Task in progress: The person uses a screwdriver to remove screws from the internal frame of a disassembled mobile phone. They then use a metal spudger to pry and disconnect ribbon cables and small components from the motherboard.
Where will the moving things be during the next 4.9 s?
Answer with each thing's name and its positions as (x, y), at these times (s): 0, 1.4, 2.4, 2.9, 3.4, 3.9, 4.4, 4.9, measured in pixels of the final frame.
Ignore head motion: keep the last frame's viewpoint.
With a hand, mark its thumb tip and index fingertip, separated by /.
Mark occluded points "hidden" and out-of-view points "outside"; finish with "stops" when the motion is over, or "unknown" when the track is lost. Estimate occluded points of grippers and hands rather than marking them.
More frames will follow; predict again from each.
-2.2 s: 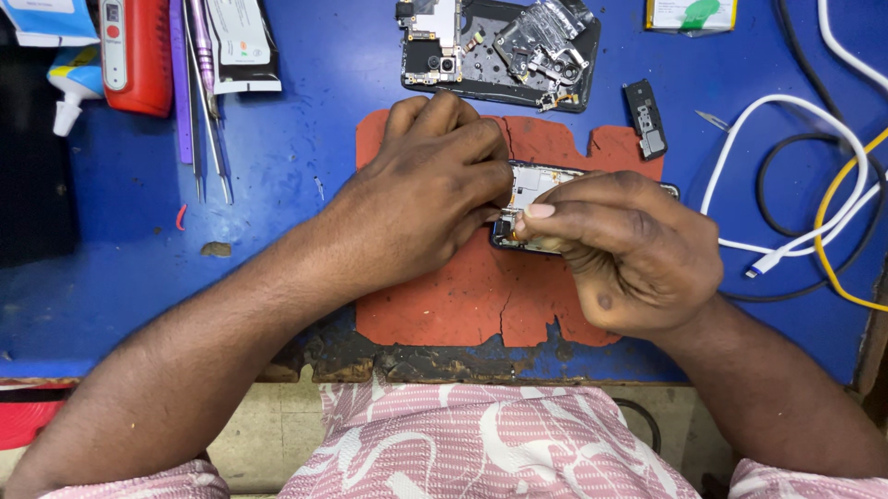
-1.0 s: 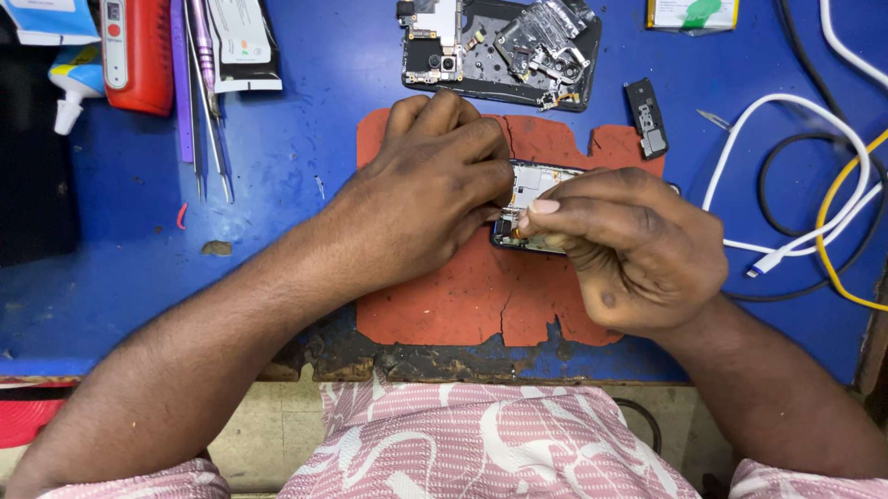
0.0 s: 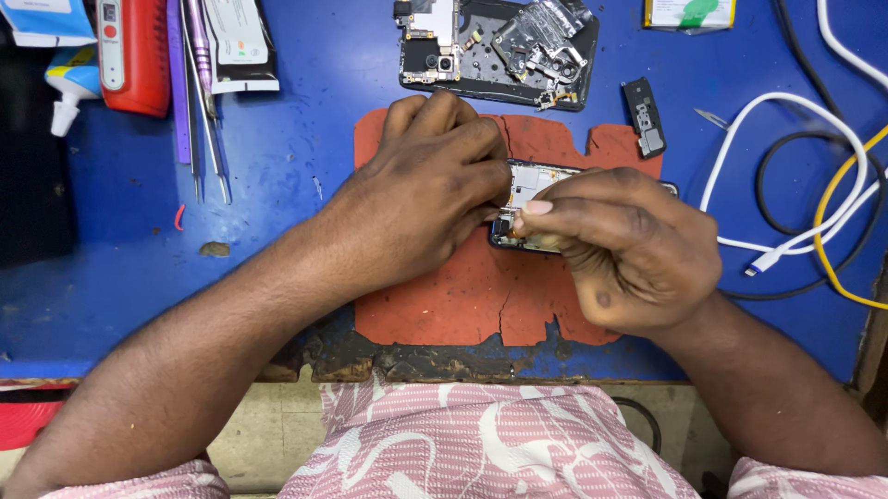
gold precision screwdriver: (520, 223) (526, 223) (588, 207) (661, 171) (665, 171) (700, 160) (681, 169) (641, 172)
left hand: (486, 216)/(495, 197) (485, 218)/(496, 196) (508, 232)/(509, 211) (470, 114)/(463, 108) (463, 94)/(464, 87) (468, 144)/(465, 131) (502, 265)/(523, 153) (500, 263)/(526, 156)
right hand: (539, 224)/(543, 208) (539, 223)/(544, 203) (613, 184)/(649, 164) (663, 169)/(716, 147) (667, 162)/(721, 144) (695, 153)/(760, 128) (671, 162)/(737, 129) (640, 155)/(687, 112)

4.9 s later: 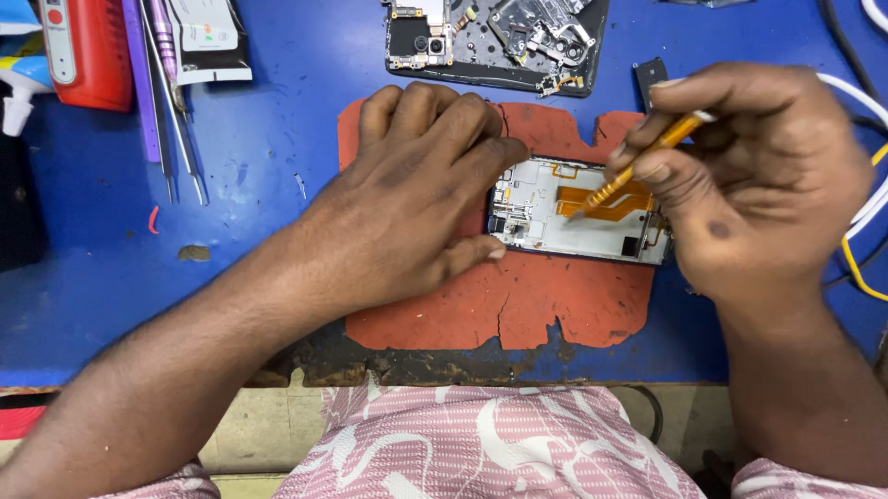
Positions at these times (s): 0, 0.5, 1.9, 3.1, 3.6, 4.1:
gold precision screwdriver: (638, 166) (601, 142) (661, 115) hidden hidden (809, 128)
thin metal pry blade: hidden hidden hidden (710, 118) (695, 132) (737, 78)
phone frame with orange ribbon cable: (583, 211) (584, 208) (599, 211) (609, 217) (604, 215) (596, 217)
right hand: (637, 148)/(688, 100) (617, 113)/(652, 81) (694, 88)/(725, 83) (723, 140)/(742, 110) (704, 152)/(729, 125) (729, 102)/(743, 82)

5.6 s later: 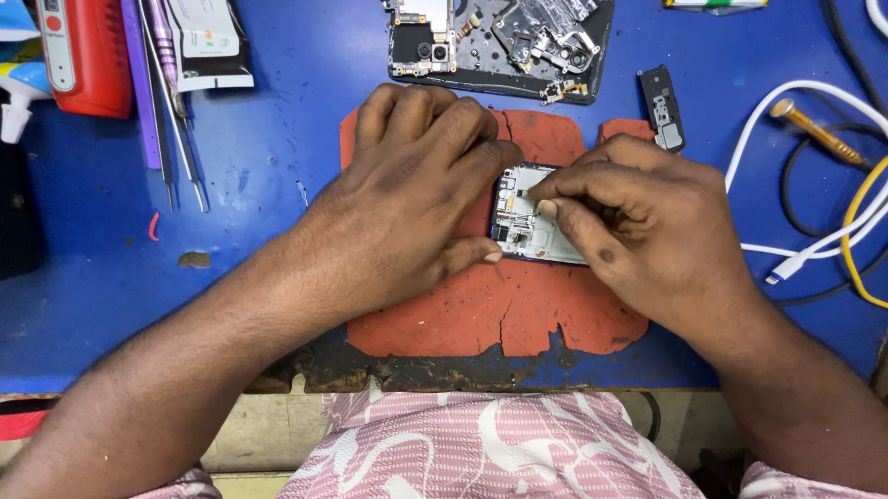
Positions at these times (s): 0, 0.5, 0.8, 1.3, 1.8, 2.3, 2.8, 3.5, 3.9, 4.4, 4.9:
thin metal pry blade: (527, 200) (528, 201) (527, 201) (528, 198) (528, 197) (530, 203) (531, 203) (532, 201) (529, 196) (536, 191) (546, 203)
right hand: (552, 203)/(544, 189) (549, 203)/(544, 189) (558, 204)/(544, 191) (553, 198)/(546, 188) (554, 195)/(545, 188) (552, 195)/(541, 186) (554, 195)/(541, 187) (556, 196)/(541, 187) (554, 194)/(539, 188) (561, 193)/(549, 182) (571, 201)/(557, 192)

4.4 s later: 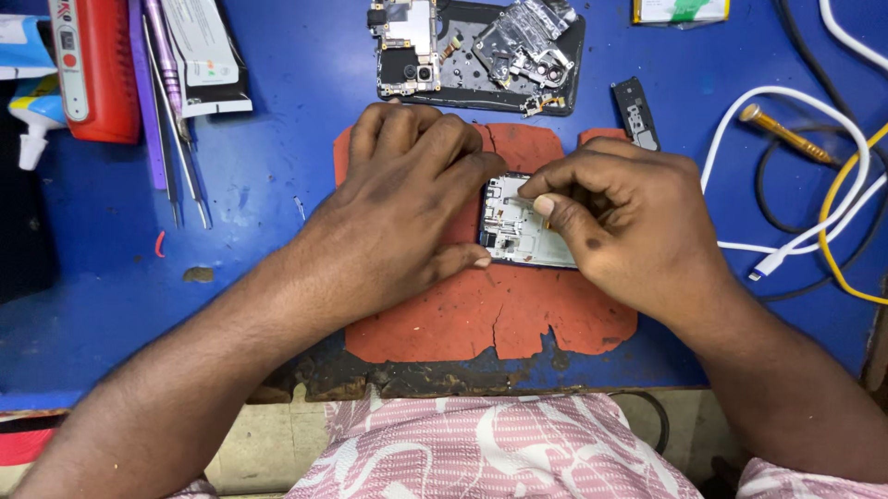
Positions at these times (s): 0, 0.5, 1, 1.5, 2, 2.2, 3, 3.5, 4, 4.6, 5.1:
thin metal pry blade: (522, 200) (532, 211) (531, 221) (533, 221) (535, 219) (552, 180) (558, 155) (557, 158) (531, 228) stops
small silver bracket with flex tail: (501, 226) (501, 226) (501, 226) (501, 226) (504, 219) (498, 218) (459, 159) (436, 125) stops
left hand: (483, 272)/(498, 166) (481, 272)/(499, 163) (480, 271)/(497, 164) (482, 271)/(497, 165) (481, 270)/(497, 165) (495, 247)/(497, 197) (443, 95)/(441, 98) (420, 109)/(417, 110) (476, 241)/(488, 219) (481, 247)/(498, 216) (496, 248)/(498, 221)
right hand: (546, 201)/(534, 191) (555, 208)/(541, 200) (563, 216)/(550, 210) (565, 218)/(552, 208) (571, 210)/(557, 203) (580, 179)/(571, 167) (582, 151)/(579, 142) (584, 154)/(578, 143) (562, 222)/(554, 211) (551, 216)/(544, 210) (546, 220)/(541, 211)

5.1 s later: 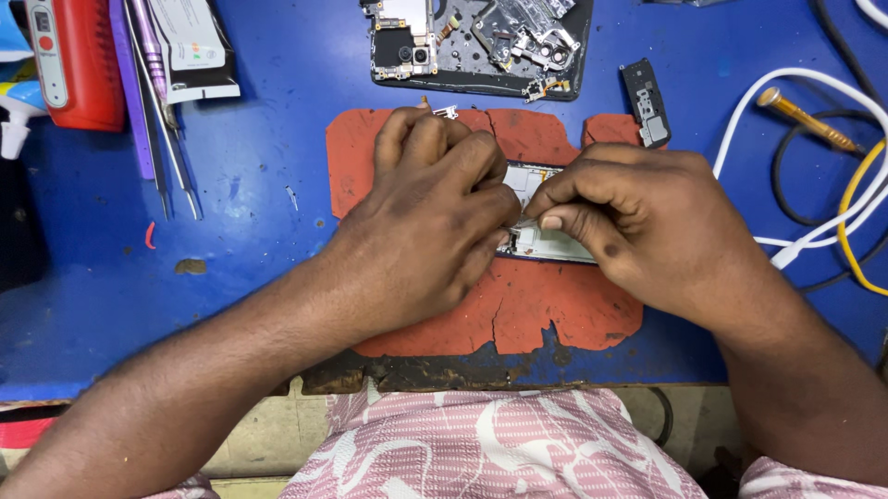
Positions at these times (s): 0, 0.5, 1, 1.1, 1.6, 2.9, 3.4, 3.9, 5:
thin metal pry blade: (527, 222) (546, 192) (549, 179) (551, 177) (578, 168) (545, 195) (555, 181) (599, 135) hidden
left hand: (498, 242)/(500, 214) (453, 159)/(443, 149) (385, 91)/(380, 95) (381, 92)/(374, 97) (448, 245)/(461, 230) (438, 231)/(462, 199) (463, 255)/(486, 157) stops
right hand: (548, 213)/(544, 204) (582, 178)/(569, 173) (583, 163)/(574, 154) (585, 163)/(575, 154) (612, 152)/(594, 148) (607, 188)/(571, 176) (616, 173)/(575, 165) (636, 129)/(624, 120) (528, 255)/(513, 233)

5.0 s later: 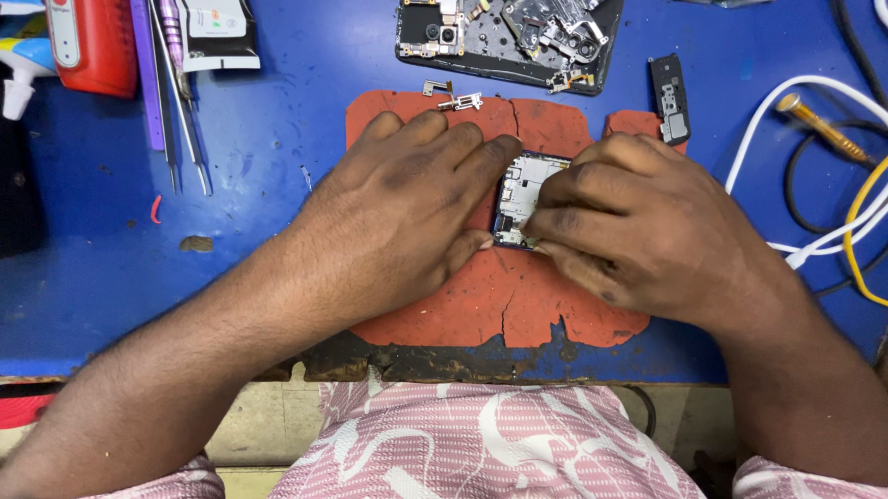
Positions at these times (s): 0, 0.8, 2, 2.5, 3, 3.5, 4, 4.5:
phone frame with orange ribbon cable: (588, 209) (589, 211) (588, 216) (590, 217) (586, 217) (592, 218) (606, 219) (600, 215)
left hand: (479, 247)/(507, 149) (482, 243)/(510, 150) (478, 245)/(507, 154) (476, 235)/(476, 201) (477, 234)/(482, 211) (467, 235)/(472, 213) (453, 242)/(468, 211) (473, 234)/(473, 207)
right hand: (544, 252)/(531, 229) (536, 270)/(512, 249) (551, 249)/(522, 234) (578, 230)/(545, 214) (560, 231)/(536, 211) (560, 251)/(533, 231) (516, 271)/(514, 235) (511, 250)/(511, 223)

